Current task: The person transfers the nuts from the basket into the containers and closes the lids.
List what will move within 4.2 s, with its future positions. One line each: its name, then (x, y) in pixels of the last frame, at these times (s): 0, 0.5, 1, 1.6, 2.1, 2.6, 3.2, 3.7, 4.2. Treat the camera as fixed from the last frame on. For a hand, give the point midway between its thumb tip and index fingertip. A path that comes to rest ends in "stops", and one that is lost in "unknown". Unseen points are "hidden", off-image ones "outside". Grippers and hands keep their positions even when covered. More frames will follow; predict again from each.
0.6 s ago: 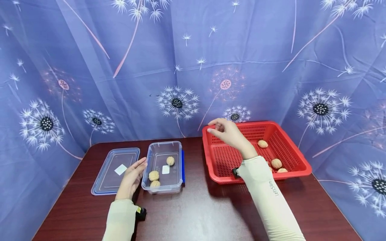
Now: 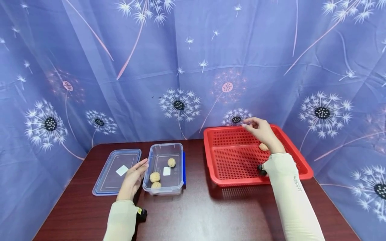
walnut: (264, 147) (264, 147) (264, 147) (264, 147) (261, 148) (257, 140) (251, 132) (238, 125) (219, 126)
right hand: (245, 124) (260, 125) (267, 134) (263, 146) (263, 150) (257, 142) (252, 132) (239, 127) (220, 129)

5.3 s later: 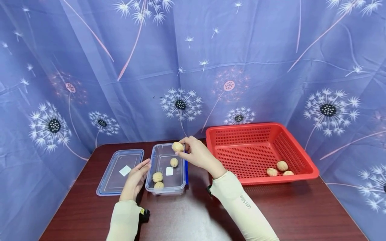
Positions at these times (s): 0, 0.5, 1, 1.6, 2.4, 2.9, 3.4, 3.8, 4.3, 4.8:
walnut: (177, 147) (170, 158) (165, 165) (164, 170) stops
right hand: (179, 150) (172, 161) (166, 166) (167, 171) (160, 168) (180, 156) (229, 140) (263, 128) (280, 129) (282, 142)

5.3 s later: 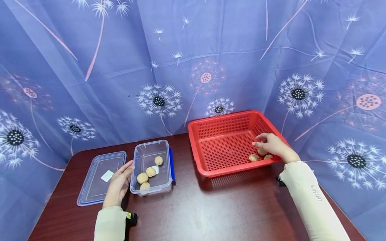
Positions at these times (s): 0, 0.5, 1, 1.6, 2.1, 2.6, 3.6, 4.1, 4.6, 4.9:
walnut: (254, 158) (253, 157) (252, 156) (246, 149) (230, 146) (209, 150) (161, 167) (154, 169) (151, 169) (150, 171)
right hand: (256, 142) (254, 156) (256, 158) (249, 150) (235, 148) (213, 151) (165, 168) (157, 170) (154, 169) (153, 172)

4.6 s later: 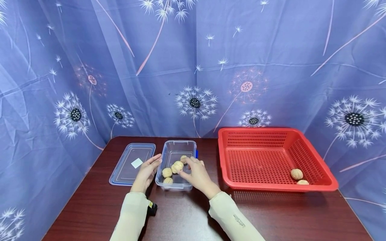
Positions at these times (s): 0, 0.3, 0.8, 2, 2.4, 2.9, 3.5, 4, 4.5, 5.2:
walnut: (179, 166) (177, 168) (182, 178) stops
walnut: (297, 174) (297, 174) (297, 174) (297, 174) (296, 174) (295, 174) (293, 174) (286, 165) (268, 158) (242, 156)
right hand: (181, 167) (180, 170) (180, 174) (259, 154) (286, 154) (296, 173) (300, 175) (287, 167) (271, 159) (245, 157)

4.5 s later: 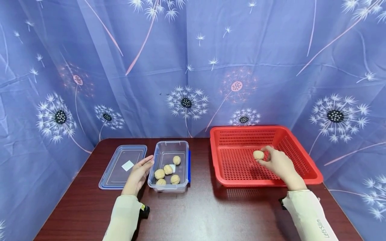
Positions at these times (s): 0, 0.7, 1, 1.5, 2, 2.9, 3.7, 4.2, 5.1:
walnut: (259, 155) (234, 154) (225, 153) (211, 151) (189, 157) (178, 162) (178, 171) stops
right hand: (262, 156) (236, 155) (228, 155) (213, 154) (190, 158) (180, 164) (183, 164) (229, 149) (285, 164)

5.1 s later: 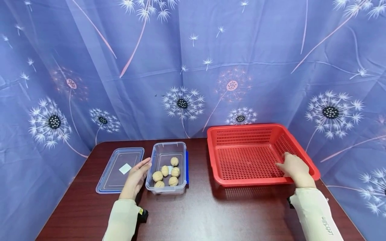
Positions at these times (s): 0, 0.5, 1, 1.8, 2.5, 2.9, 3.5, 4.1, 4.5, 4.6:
walnut: hidden hidden hidden (193, 166) (164, 159) stops
left hand: (152, 161) (152, 161) (152, 161) (152, 161) (152, 161) (149, 160) (125, 161) (105, 163) stops

